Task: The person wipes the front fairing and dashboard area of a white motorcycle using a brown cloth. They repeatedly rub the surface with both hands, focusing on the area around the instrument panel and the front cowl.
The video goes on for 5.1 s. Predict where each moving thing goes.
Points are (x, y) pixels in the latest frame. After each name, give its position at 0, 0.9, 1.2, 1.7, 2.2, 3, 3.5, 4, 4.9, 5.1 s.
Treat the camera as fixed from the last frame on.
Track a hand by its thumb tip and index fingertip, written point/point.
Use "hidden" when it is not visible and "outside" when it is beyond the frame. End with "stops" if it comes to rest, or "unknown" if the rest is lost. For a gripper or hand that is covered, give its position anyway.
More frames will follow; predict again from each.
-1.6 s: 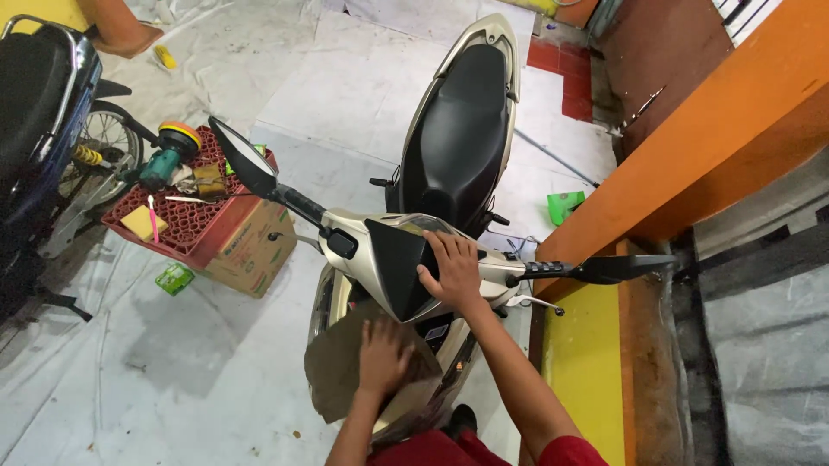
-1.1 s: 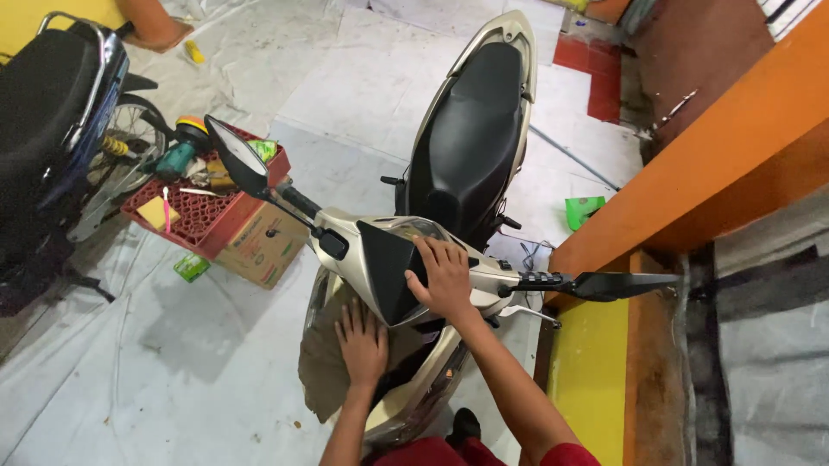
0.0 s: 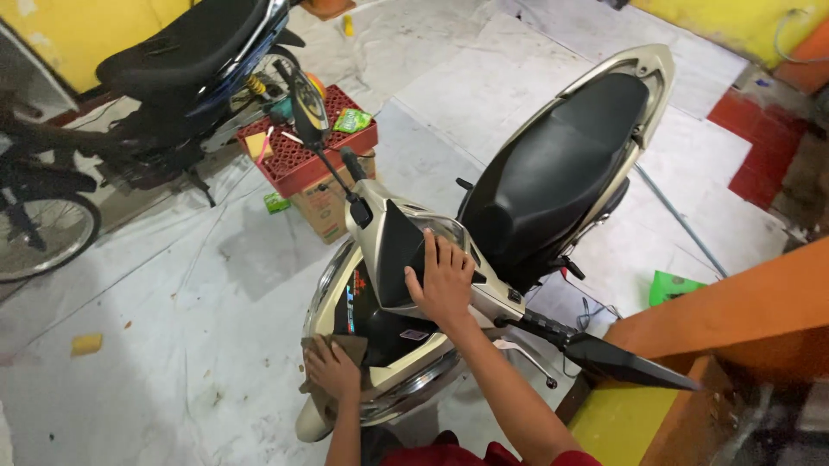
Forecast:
brown cloth: (332, 365) (344, 358) (359, 346) (344, 323) (341, 310) (346, 301) (344, 310) (348, 359) (337, 327) (337, 317)
left hand: (338, 338)/(318, 326) (348, 325)/(329, 318) (391, 323)/(385, 300) (384, 306)/(367, 281) (386, 297)/(375, 270) (400, 302)/(400, 278) (382, 294)/(374, 270) (373, 337)/(353, 317) (364, 286)/(349, 268) (396, 289)/(384, 263)

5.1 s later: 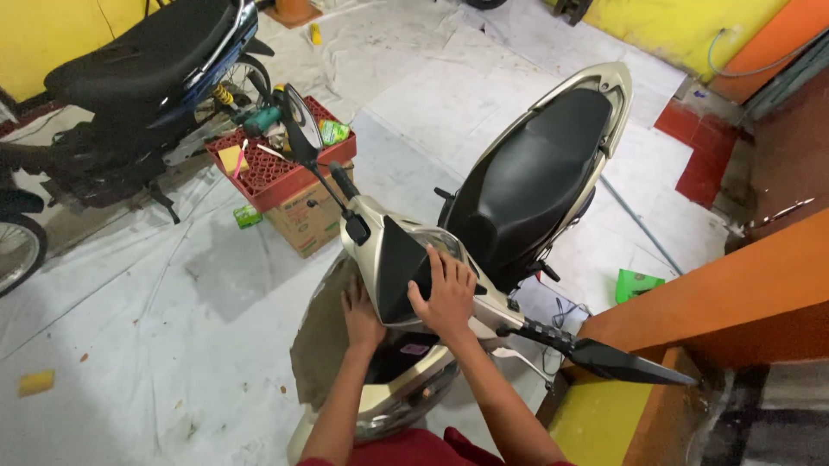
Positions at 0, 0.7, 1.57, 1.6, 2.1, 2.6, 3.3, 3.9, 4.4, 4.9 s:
brown cloth: (329, 334) (322, 315) (329, 305) (330, 308) (329, 329) (320, 367) (346, 371) (356, 372) (329, 357) (354, 350)
left hand: (389, 303)/(376, 276) (363, 293)/(356, 270) (379, 301)/(379, 279) (380, 311)/(381, 289) (368, 313)/(365, 290) (344, 357)/(338, 333) (379, 347)/(366, 324) (397, 349)/(379, 327) (344, 346)/(330, 323) (410, 359)/(414, 336)

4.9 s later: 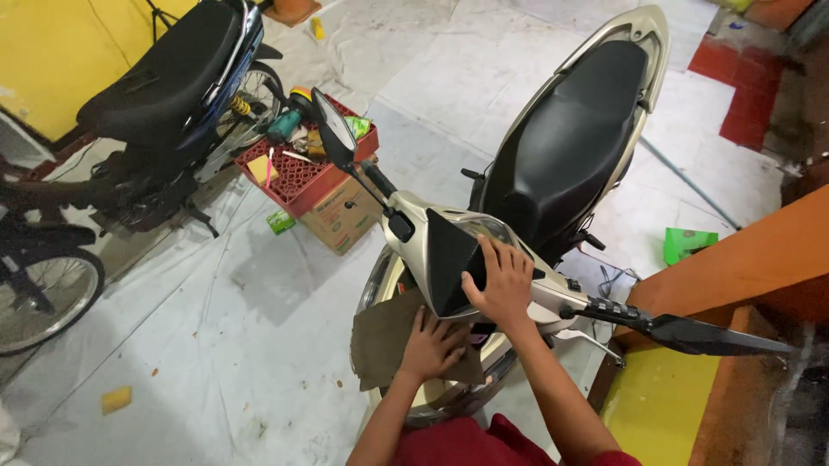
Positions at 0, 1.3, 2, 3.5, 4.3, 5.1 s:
brown cloth: (407, 344) (396, 349) (410, 353) (375, 349) (375, 345) (377, 370)
left hand: (464, 347)/(464, 324) (446, 356)/(444, 333) (445, 339)/(435, 318) (393, 322)/(378, 302) (410, 334)/(405, 309) (379, 339)/(351, 333)
right hand: (466, 273)/(482, 236) (462, 273)/(480, 237) (469, 281)/(483, 238) (464, 280)/(478, 238) (462, 272)/(477, 238) (449, 264)/(466, 232)

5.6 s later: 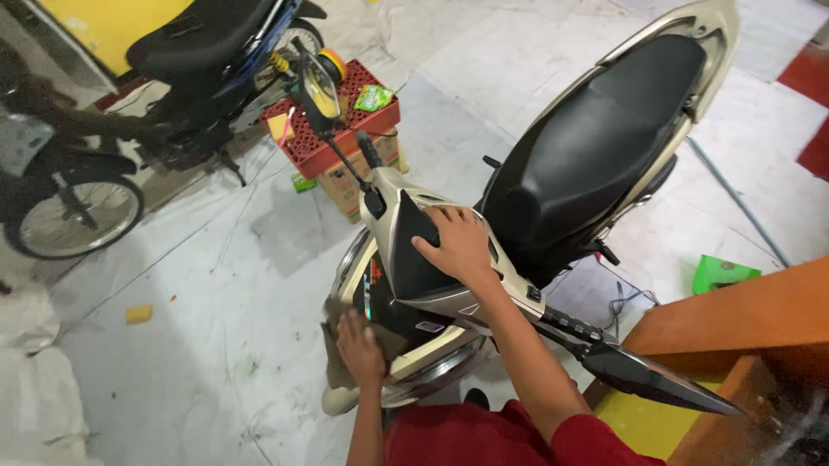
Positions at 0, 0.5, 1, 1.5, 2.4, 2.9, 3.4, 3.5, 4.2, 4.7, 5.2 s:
brown cloth: (355, 344) (371, 324) (343, 352) (348, 305) (343, 321) (353, 279) (357, 285) (356, 279) (352, 298) (355, 343) (361, 333)
left hand: (368, 325)/(351, 308) (408, 291)/(395, 274) (352, 328)/(327, 326) (397, 311)/(386, 285) (388, 345)/(387, 313) (404, 285)/(404, 263) (397, 280)/(391, 253) (401, 267)/(396, 241) (409, 282)/(393, 252) (390, 328)/(369, 306) (396, 306)/(371, 288)

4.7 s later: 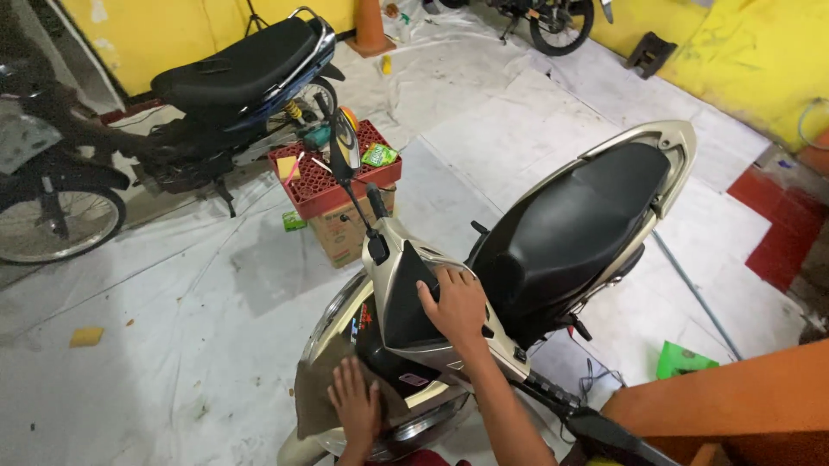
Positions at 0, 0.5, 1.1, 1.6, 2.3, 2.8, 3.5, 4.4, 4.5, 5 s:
brown cloth: (339, 391) (348, 380) (333, 402) (323, 393) (313, 372) (336, 337) (338, 323) (340, 346) (342, 361) (333, 365)
left hand: (378, 377)/(359, 352) (387, 355)/(363, 333) (358, 380)/(334, 361) (353, 400)/(334, 365) (347, 379)/(333, 341) (379, 345)/(380, 316) (381, 328)/(382, 304) (382, 341)/(375, 320) (385, 363)/(378, 338) (382, 335)/(368, 315)

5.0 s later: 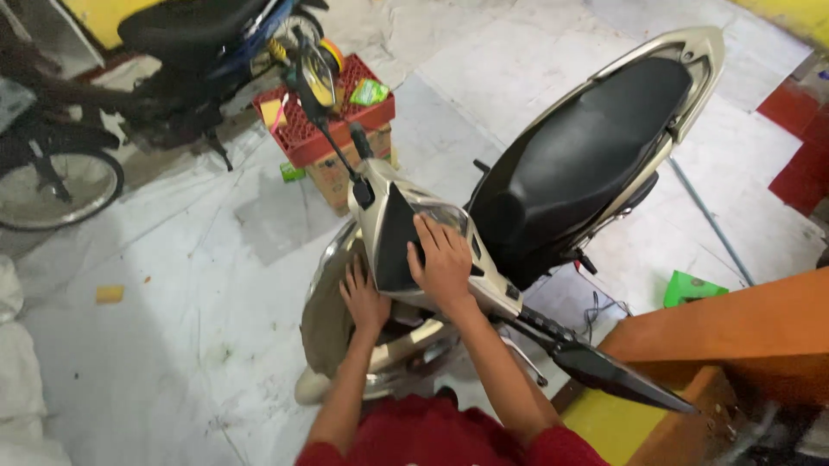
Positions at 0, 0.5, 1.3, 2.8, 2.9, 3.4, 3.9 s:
brown cloth: (339, 313) (359, 339) (353, 333) (349, 306) (347, 302) (316, 311) (322, 312)
left hand: (386, 283)/(371, 264) (394, 328)/(380, 304) (394, 342)/(382, 311) (401, 347)/(411, 313) (393, 352)/(408, 318) (344, 303)/(333, 277) (354, 294)/(339, 272)

